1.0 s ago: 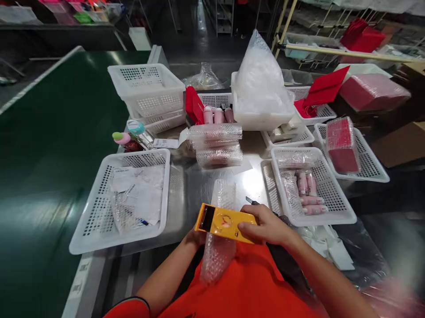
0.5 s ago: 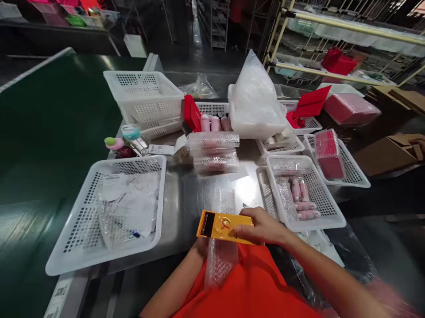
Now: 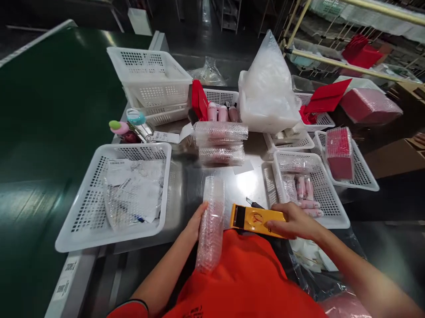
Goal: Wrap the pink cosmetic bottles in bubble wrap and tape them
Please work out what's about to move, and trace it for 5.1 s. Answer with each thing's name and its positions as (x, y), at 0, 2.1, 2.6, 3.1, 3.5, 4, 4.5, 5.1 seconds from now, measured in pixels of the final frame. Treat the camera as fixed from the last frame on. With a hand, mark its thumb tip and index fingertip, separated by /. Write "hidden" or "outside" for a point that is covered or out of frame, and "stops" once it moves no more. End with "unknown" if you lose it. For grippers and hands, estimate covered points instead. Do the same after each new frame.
yellow tape dispenser: (260, 221) (265, 184) (265, 184) (265, 184) (265, 184) (265, 184) (265, 184) (265, 178)
bubble-wrapped pink bottle bundle: (211, 223) (238, 192) (236, 194) (248, 195) (295, 202) (293, 201) (294, 194) (294, 197)
right hand: (262, 222)/(272, 224) (257, 192)/(243, 185) (257, 198)/(250, 189) (280, 192)/(270, 189) (312, 206)/(311, 207) (293, 190)/(295, 181) (291, 184)/(293, 177) (262, 179)/(261, 175)

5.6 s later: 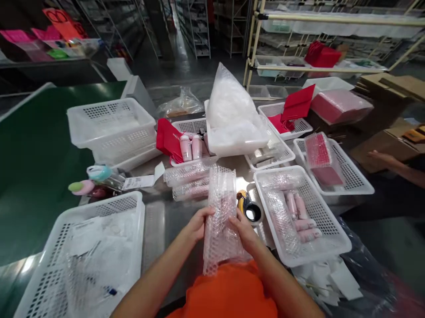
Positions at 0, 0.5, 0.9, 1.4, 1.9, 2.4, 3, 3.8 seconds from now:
bubble-wrapped pink bottle bundle: (221, 219) (246, 245) (235, 231) (229, 221) (266, 220) (280, 224) stops
left hand: (217, 212)/(222, 209) (249, 238)/(242, 231) (236, 225)/(230, 220) (237, 228)/(228, 216) (260, 235)/(250, 219) (243, 242)/(237, 240) (236, 240)/(232, 239) (228, 242)/(231, 239)
right hand: (227, 215)/(224, 207) (250, 247)/(246, 232) (243, 241)/(241, 224) (243, 243)/(242, 223) (282, 234)/(280, 225) (288, 228)/(299, 215) (303, 209)/(303, 202) (298, 205)/(302, 201)

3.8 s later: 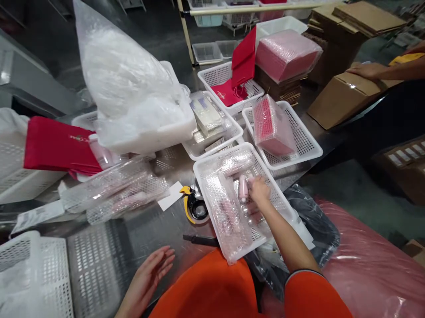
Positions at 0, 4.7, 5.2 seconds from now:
bunch of small pink bottles: (246, 188) hidden (135, 264)

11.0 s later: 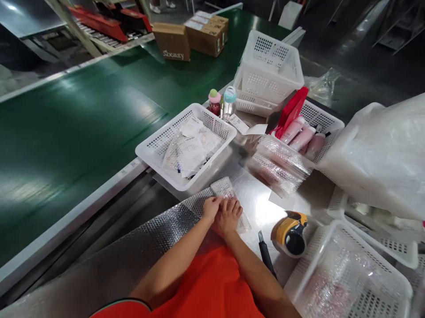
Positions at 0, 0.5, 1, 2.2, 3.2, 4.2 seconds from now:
bunch of small pink bottles: (230, 202) (230, 200) (231, 207) (241, 200) stops
long bubble wrap sheet: (163, 238) (162, 242) (157, 244) (186, 249) (145, 258) (145, 258)
black utility knife: (266, 255) (266, 255) (266, 255) hidden (223, 201) hidden
right hand: (223, 211)/(226, 200) (229, 209)/(238, 198) (227, 214)/(227, 201) (252, 219)/(255, 207) (224, 203)/(224, 202) (253, 230)/(259, 217)

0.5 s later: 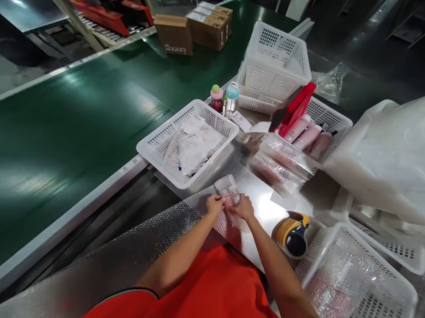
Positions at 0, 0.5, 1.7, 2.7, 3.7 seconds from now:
bunch of small pink bottles: (232, 199) (232, 206) (242, 199) stops
long bubble wrap sheet: (163, 240) (157, 242) (186, 249) (146, 255) (146, 255)
black utility knife: (267, 256) (267, 256) hidden (224, 200) hidden
left hand: (230, 197)/(226, 198) (216, 201)/(217, 197) (228, 212)/(219, 193) (212, 211)/(215, 192) (220, 215)/(214, 194)
right hand: (231, 208)/(240, 198) (229, 214)/(229, 200) (254, 219)/(257, 207) (225, 202)/(226, 201) (254, 230)/(261, 217)

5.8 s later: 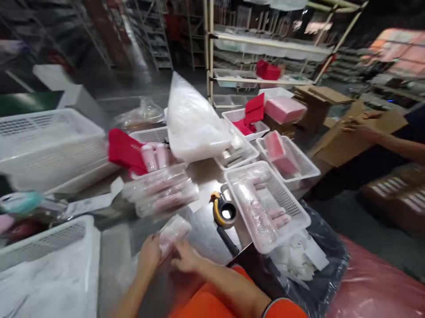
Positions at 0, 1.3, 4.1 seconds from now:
yellow tape dispenser: (224, 210) hidden (194, 268)
bunch of small pink bottles: (166, 241) (168, 254) hidden
left hand: (152, 244)/(159, 237) (167, 254)/(172, 242) unknown

